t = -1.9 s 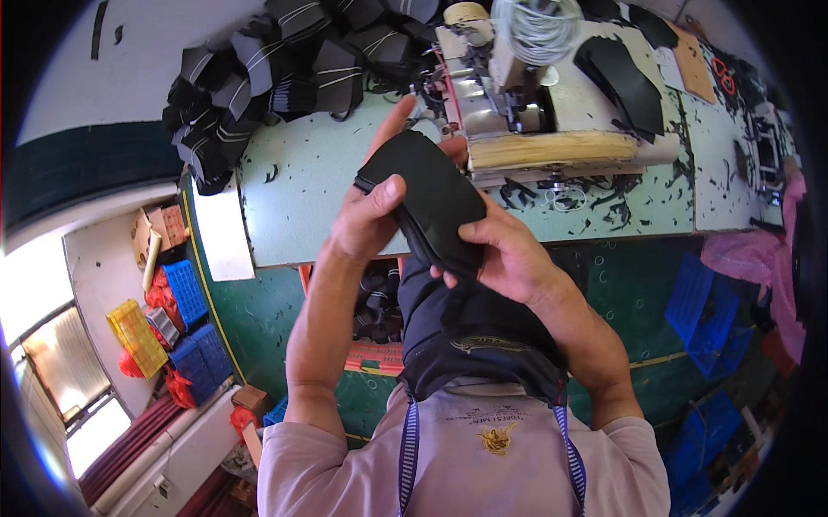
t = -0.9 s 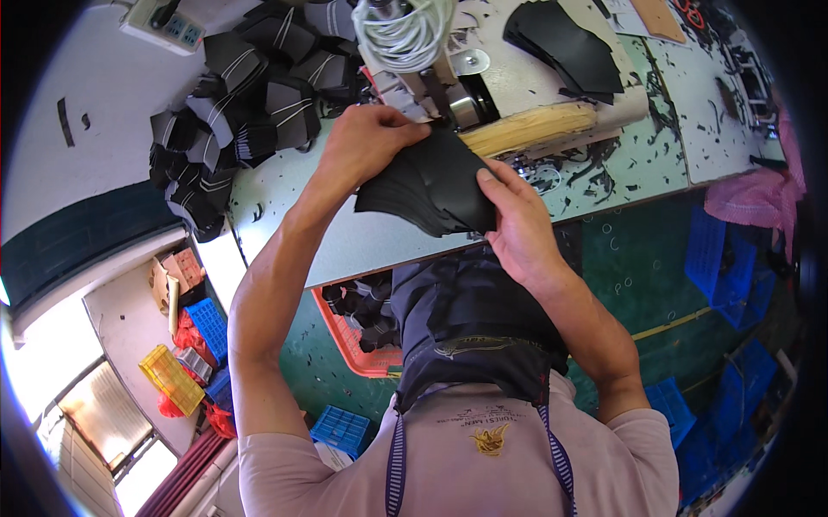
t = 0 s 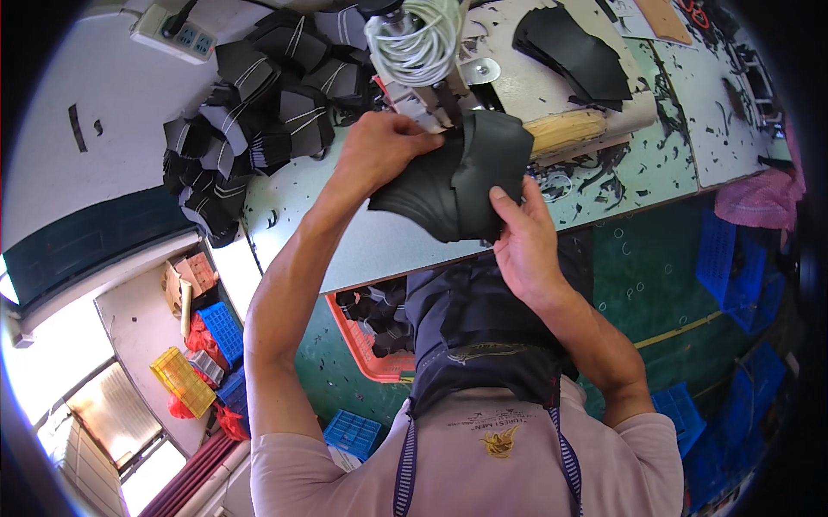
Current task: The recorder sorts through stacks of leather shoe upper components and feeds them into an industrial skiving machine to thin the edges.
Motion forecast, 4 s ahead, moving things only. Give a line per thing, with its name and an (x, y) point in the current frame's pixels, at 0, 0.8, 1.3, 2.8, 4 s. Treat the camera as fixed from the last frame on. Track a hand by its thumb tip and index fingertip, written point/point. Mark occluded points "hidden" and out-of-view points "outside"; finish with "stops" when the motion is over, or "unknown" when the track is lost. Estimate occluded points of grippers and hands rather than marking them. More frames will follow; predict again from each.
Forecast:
stack of black leather pieces: (459, 177) (473, 171) (479, 169) (480, 194) (419, 201)
left hand: (432, 146)/(422, 138) (437, 147)/(429, 141) (433, 150)/(424, 140) (467, 224)/(452, 180) (432, 146)/(425, 140)
right hand: (500, 189)/(499, 168) (511, 187)/(510, 160) (514, 188)/(516, 163) (488, 238)/(503, 184) (444, 196)/(418, 192)

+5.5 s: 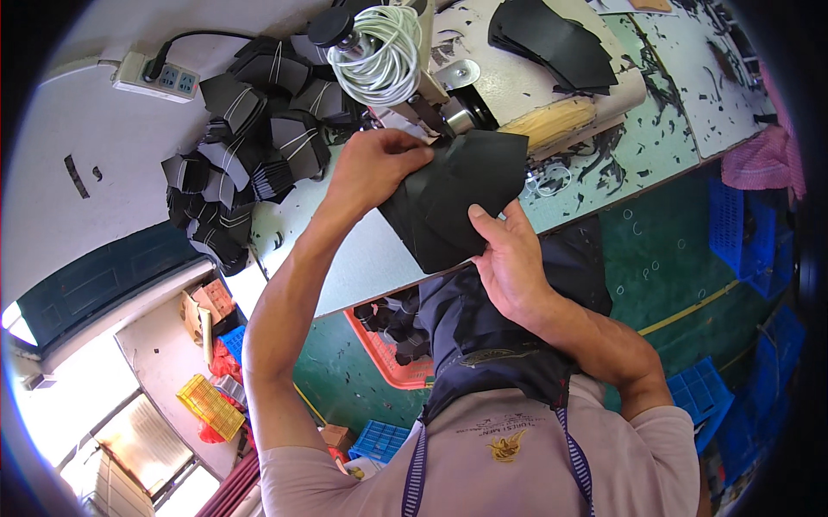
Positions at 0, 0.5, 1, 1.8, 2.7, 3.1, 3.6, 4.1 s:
stack of black leather pieces: (453, 198) (452, 199) (463, 190) (466, 184) (486, 331) (454, 257) (407, 217) (400, 210)
left hand: (425, 159)/(414, 148) (421, 156)/(414, 144) (422, 152)/(419, 140) (421, 152)/(415, 144) (484, 330)/(493, 282) (446, 253)/(456, 219) (410, 192)/(417, 177) (412, 178)/(416, 177)
right hand: (474, 204)/(474, 177) (473, 210)/(472, 178) (482, 205)/(480, 177) (489, 208)/(488, 179) (498, 342)/(477, 322) (473, 240)/(474, 217) (487, 220)/(486, 215) (511, 140)/(505, 119)

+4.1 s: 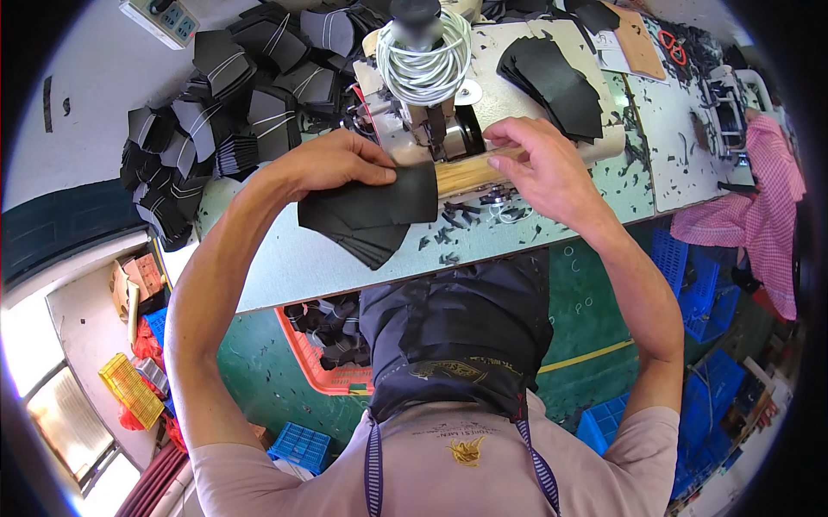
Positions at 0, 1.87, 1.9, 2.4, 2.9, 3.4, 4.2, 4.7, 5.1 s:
stack of black leather pieces: (371, 211) (399, 193) (398, 192) (421, 180) (428, 184) (431, 183) (467, 176) (536, 200) (568, 99)
left hand: (392, 182)/(393, 182) (397, 173)/(396, 160) (396, 171)/(395, 159) (405, 165)/(403, 156) (401, 167)/(400, 158) (394, 171)/(393, 162) (419, 157)/(406, 165) (522, 181)/(536, 174) (540, 103)/(534, 107)
right hand: (496, 166)/(495, 146) (514, 171)/(494, 145) (512, 166)/(491, 140) (502, 155)/(478, 125) (508, 165)/(483, 135) (516, 174)/(491, 143) (516, 162)/(477, 144) (576, 189)/(557, 145) (580, 87)/(571, 67)

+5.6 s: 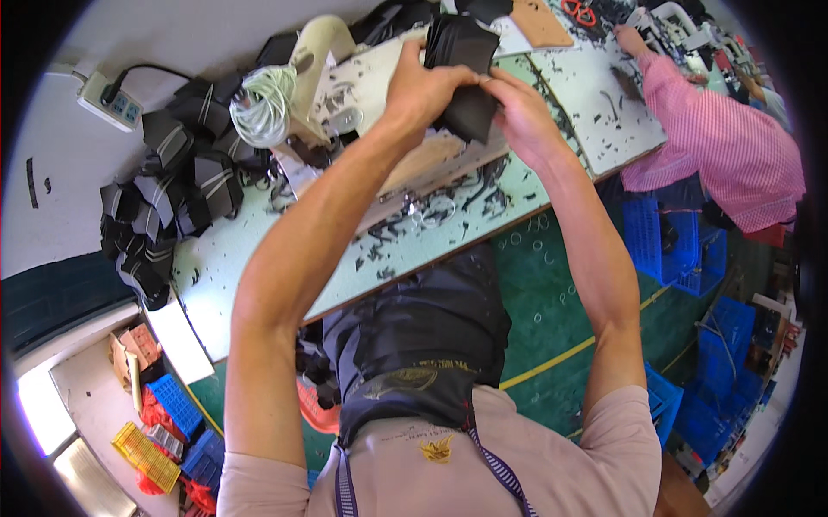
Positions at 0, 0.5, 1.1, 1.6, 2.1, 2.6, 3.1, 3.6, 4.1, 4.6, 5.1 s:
stack of black leather pieces: (462, 84) (451, 92) (367, 296) (342, 313) (372, 368) hidden hidden hidden hidden hidden hidden
second stack of black leather pieces: (459, 62) (455, 86) (366, 288) (337, 307) (375, 369) hidden hidden hidden hidden hidden hidden
thick bundle of black leather pieces: (192, 215) (192, 215) (192, 215) (192, 215) (192, 215) (192, 215) (192, 215) (223, 264) (311, 297) (325, 301) (368, 341)
white rubber band: hidden (440, 225) (419, 263) (390, 317) (361, 363) hidden hidden hidden hidden hidden hidden
white rubber band: hidden hidden hidden hidden hidden hidden hidden (223, 257) (312, 303) (318, 300) (371, 304)
left hand: (471, 77)/(430, 47) (446, 125)/(423, 78) (353, 311)/(376, 266) (341, 341)/(341, 272) (352, 389)/(373, 332) (322, 361)/(308, 329) (187, 227)/(192, 244) (221, 274)/(227, 265) (330, 327)/(293, 295) (336, 322)/(312, 285) (366, 345)/(376, 316)
right hand: (491, 82)/(475, 74) (444, 227)/(445, 221) (384, 274)/(366, 239) (426, 280)/(383, 262) (356, 306)/(370, 310) (334, 403)/(303, 351) (370, 321)/(366, 303) (358, 334)/(353, 319) (331, 301)/(330, 294) (357, 292)/(372, 303) (363, 292)/(352, 266)

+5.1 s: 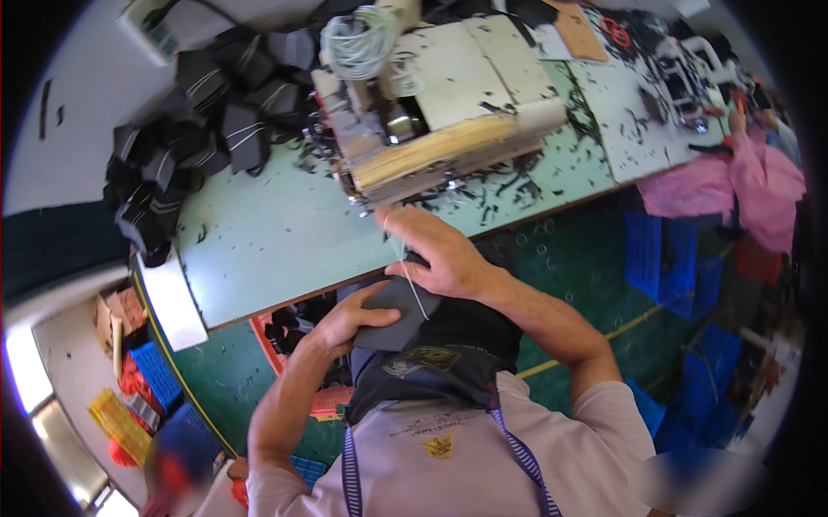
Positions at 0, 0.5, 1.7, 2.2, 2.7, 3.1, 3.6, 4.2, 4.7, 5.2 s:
thick bundle of black leather pieces: (396, 314) (376, 282) (292, 264) (266, 268) (239, 292) (253, 287) (259, 274) (245, 285) (241, 295) (242, 300)
single black leather piece: hidden hidden hidden hidden (234, 283) (214, 262) stops
single black leather piece: hidden hidden hidden hidden hidden hidden (239, 250) (220, 248) (220, 248) hidden
single black leather piece: hidden hidden hidden hidden hidden hidden hidden (294, 283) (303, 226) (310, 202)
left hand: (396, 317)/(402, 291) (351, 292)/(362, 267) (314, 267)/(298, 242) (276, 273)/(275, 258) (251, 295)/(250, 278) (281, 289)/(263, 272) (270, 280)/(270, 260) (256, 289)/(257, 273) (253, 302)/(253, 283) (268, 300)/(255, 286)
right hand: (401, 262)/(394, 233) (487, 199)/(487, 188) (303, 249)/(318, 239) (310, 207)/(316, 181) (278, 264)/(277, 251) (266, 284)/(279, 267) (320, 212)/(327, 199) (308, 281)/(288, 253) (304, 225)/(297, 196) (270, 270)/(283, 248)

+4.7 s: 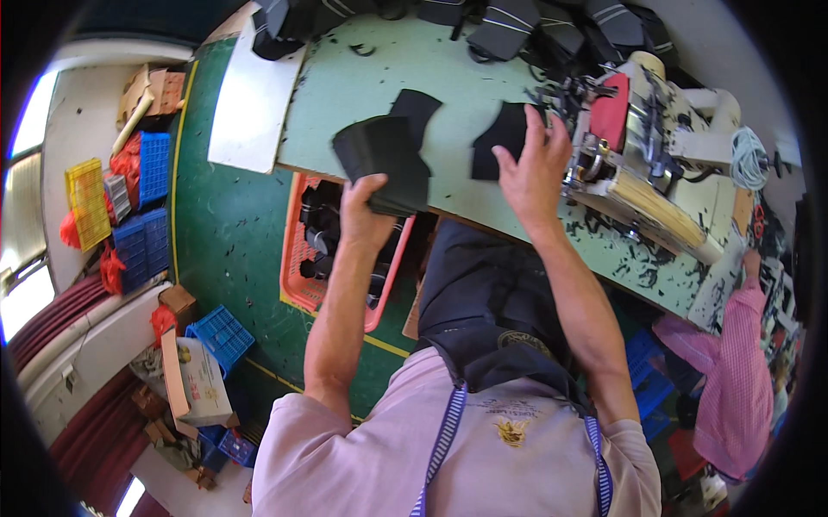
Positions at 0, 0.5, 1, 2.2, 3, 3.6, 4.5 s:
thick bundle of black leather pieces: (383, 163) (380, 170) (425, 162) (422, 157) (431, 166) (427, 162) (454, 160)
single black leather piece: (495, 149) (523, 136) (523, 136) hidden hidden hidden hidden
left hand: (378, 177)/(385, 155) (399, 187)/(385, 160) (427, 175)/(426, 151) (424, 166)/(426, 148) (443, 173)/(442, 159) (419, 162)/(418, 152) (463, 170)/(448, 150)
right hand: (497, 149)/(518, 121) (425, 159)/(449, 147) (493, 149)/(496, 146) (519, 134)/(536, 119) (458, 156)/(458, 158) (511, 133)/(526, 111) (510, 140)/(505, 136)

